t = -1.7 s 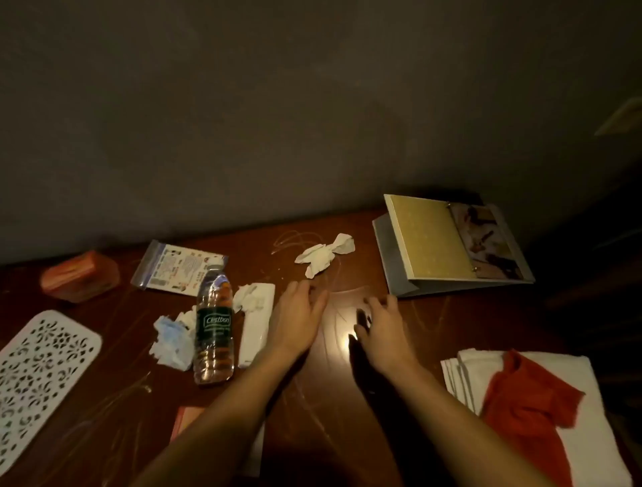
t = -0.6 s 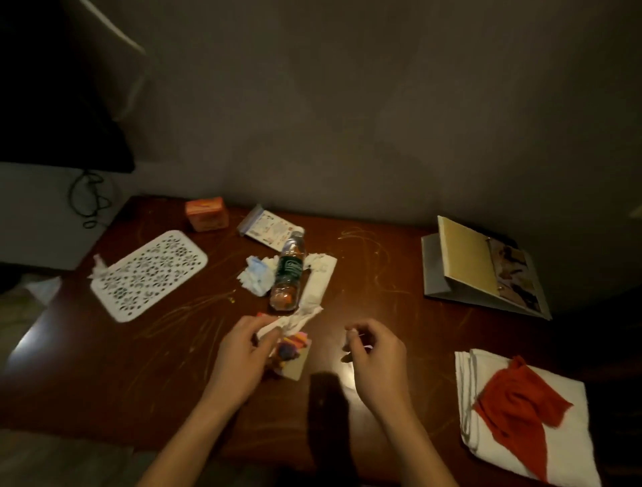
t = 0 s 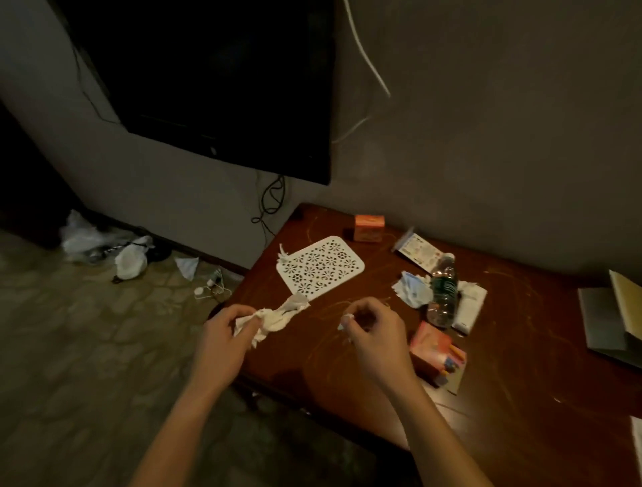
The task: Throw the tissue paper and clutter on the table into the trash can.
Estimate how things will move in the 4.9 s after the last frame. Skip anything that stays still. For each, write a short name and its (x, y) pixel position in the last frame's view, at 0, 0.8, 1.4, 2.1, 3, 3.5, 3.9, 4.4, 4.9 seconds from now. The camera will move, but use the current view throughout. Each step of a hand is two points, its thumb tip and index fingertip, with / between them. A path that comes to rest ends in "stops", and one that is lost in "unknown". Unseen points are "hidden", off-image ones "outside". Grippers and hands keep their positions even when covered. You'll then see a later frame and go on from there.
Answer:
twisted white tissue: (273, 317) (179, 257) (211, 306) hidden hidden hidden hidden hidden hidden
tiny paper scrap: (344, 323) (201, 256) (221, 304) hidden hidden hidden hidden hidden hidden
crumpled blue and white tissue: (412, 289) (412, 289) (412, 289) (412, 289) (412, 289) (412, 289) (411, 286) (408, 296) (396, 295)
left hand: (252, 315)/(254, 312) (170, 260)/(172, 255) (205, 304)/(206, 301) (205, 266)/(208, 256) (283, 257)/(285, 253) (334, 253)/(333, 262) (398, 276)/(399, 264) (408, 283)/(406, 280) (385, 284)/(398, 286)
right hand: (337, 312)/(336, 315) (202, 255)/(200, 252) (226, 301)/(225, 300) (206, 257)/(221, 256) (307, 256)/(331, 251) (355, 269)/(377, 267) (412, 281)/(431, 276) (447, 286)/(456, 277) (457, 285)/(464, 278)

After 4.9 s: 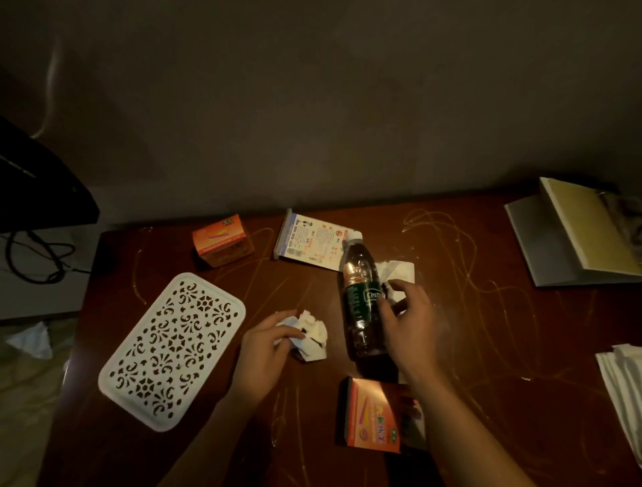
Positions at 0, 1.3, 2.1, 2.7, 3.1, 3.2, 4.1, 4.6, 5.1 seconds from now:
crumpled blue and white tissue: (306, 335) outside (91, 420) outside hidden hidden hidden hidden hidden
small crumpled white tissue: (387, 273) (387, 273) (387, 273) (387, 273) (387, 273) (387, 273) hidden hidden outside
left hand: (283, 336)/(302, 333) outside (76, 433)/(75, 408) outside (48, 451)/(20, 392) (134, 432)/(103, 372) (399, 284)/(398, 266) (380, 344)/(385, 336) outside
right hand: (381, 297)/(386, 280) outside (93, 420)/(109, 399) outside (69, 454)/(146, 366) (170, 430)/(230, 349) (436, 340)/(472, 297) (432, 407)/(455, 329) outside

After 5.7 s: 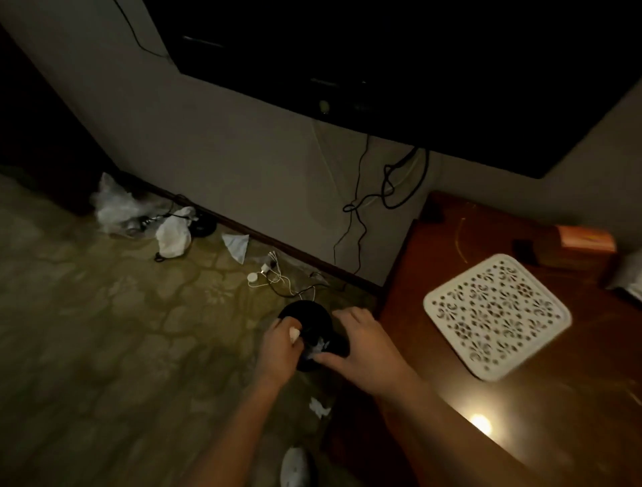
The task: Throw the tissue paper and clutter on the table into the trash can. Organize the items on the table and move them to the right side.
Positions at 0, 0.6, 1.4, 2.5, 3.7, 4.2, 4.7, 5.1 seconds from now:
left hand: (296, 338)/(300, 321) (294, 313)/(291, 292) outside unknown
right hand: (311, 348)/(326, 301) (302, 310)/(312, 282) outside unknown

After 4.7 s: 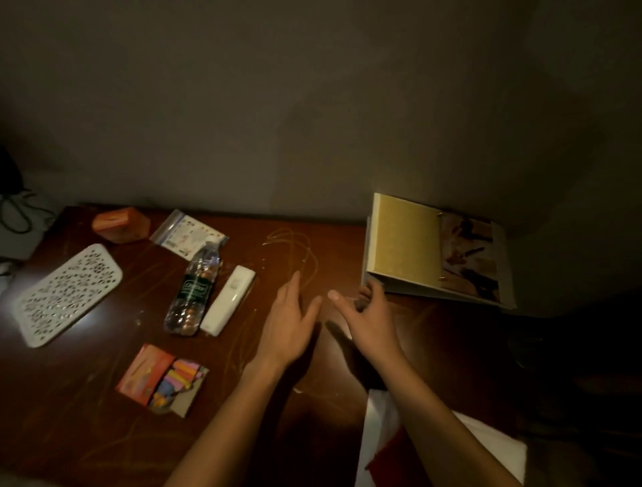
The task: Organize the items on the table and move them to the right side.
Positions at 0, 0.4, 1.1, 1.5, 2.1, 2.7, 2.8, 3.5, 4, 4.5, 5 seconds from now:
water bottle with green label: (195, 290) (198, 285) (248, 296) (370, 324) (434, 322) (432, 311) stops
white remote control: (228, 300) (229, 299) (286, 306) (407, 349) (436, 354) stops
orange box of colored chalk with open flap: (160, 381) (160, 381) (160, 381) (160, 381) (160, 381) (160, 381) (160, 381) (162, 377) (172, 378) (165, 366) (160, 358)
left hand: (321, 294)/(295, 267) (195, 300)/(170, 282) (249, 322)/(246, 278) (359, 343)/(374, 292) (412, 331)/(431, 292) (283, 315)/(276, 275) (234, 311)/(225, 275) (170, 372)/(166, 328) (173, 363)/(168, 333) (174, 347)/(170, 333) (159, 335)/(169, 330)
right hand: (331, 291)/(361, 273) (215, 302)/(249, 300) (277, 308)/(278, 310) (397, 351)/(399, 349) (421, 348)/(428, 351) (283, 310)/(340, 286) (233, 307)/(290, 275) (169, 324)/(212, 307) (186, 369)/(194, 350) (158, 389)/(177, 343) (141, 384)/(163, 335)

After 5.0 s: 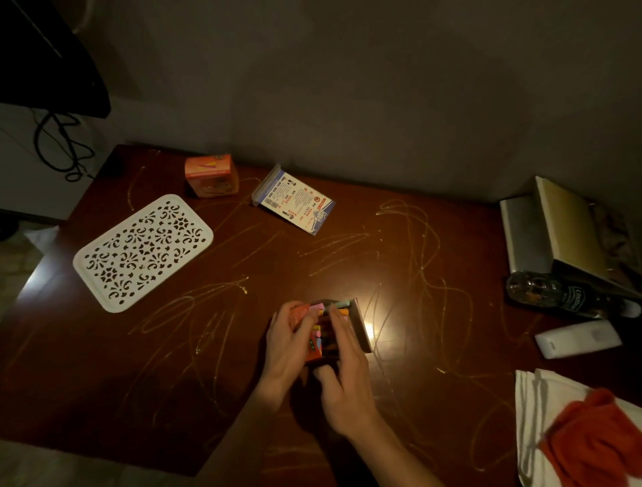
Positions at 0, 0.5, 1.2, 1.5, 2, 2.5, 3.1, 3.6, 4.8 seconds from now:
left hand: (318, 305)/(309, 300) (306, 304)/(303, 302) (305, 307)/(311, 300) (305, 305)/(312, 297) (305, 305)/(312, 299) (309, 306)/(314, 296) (315, 304)/(322, 293) (315, 305)/(320, 295) (313, 314)/(313, 304)
right hand: (318, 360)/(329, 306) (314, 351)/(325, 301) (316, 328)/(321, 293) (317, 325)/(325, 295) (322, 311)/(319, 300) (328, 311)/(323, 299) (328, 310)/(327, 293) (326, 357)/(325, 318) (335, 313)/(339, 302)

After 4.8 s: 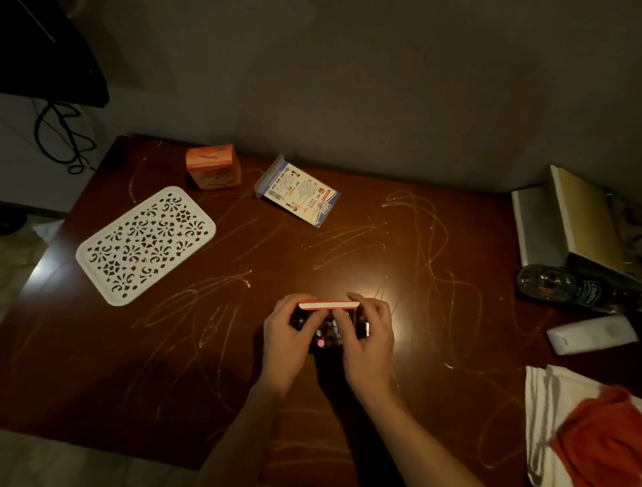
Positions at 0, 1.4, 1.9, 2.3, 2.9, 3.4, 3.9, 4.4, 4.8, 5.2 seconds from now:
orange box of colored chalk with open flap: (329, 327) (314, 331) (332, 332) (341, 326) (341, 313) (347, 311) (339, 309) (340, 307) (339, 313) (337, 316)
left hand: (318, 308)/(317, 298) (297, 297)/(307, 300) (313, 300)/(318, 299) (341, 351)/(314, 290) (343, 339)/(319, 285) (353, 337)/(337, 294) (350, 340)/(334, 294) (352, 336)/(334, 291) (345, 337)/(332, 292) (342, 340)/(332, 295)
right hand: (340, 308)/(344, 296) (343, 299)/(339, 312) (364, 298)/(357, 313) (362, 291)/(357, 305) (340, 333)/(354, 295) (344, 332)/(356, 296) (349, 289)/(344, 287) (363, 273)/(371, 275) (351, 300)/(349, 286) (342, 303)/(335, 292)

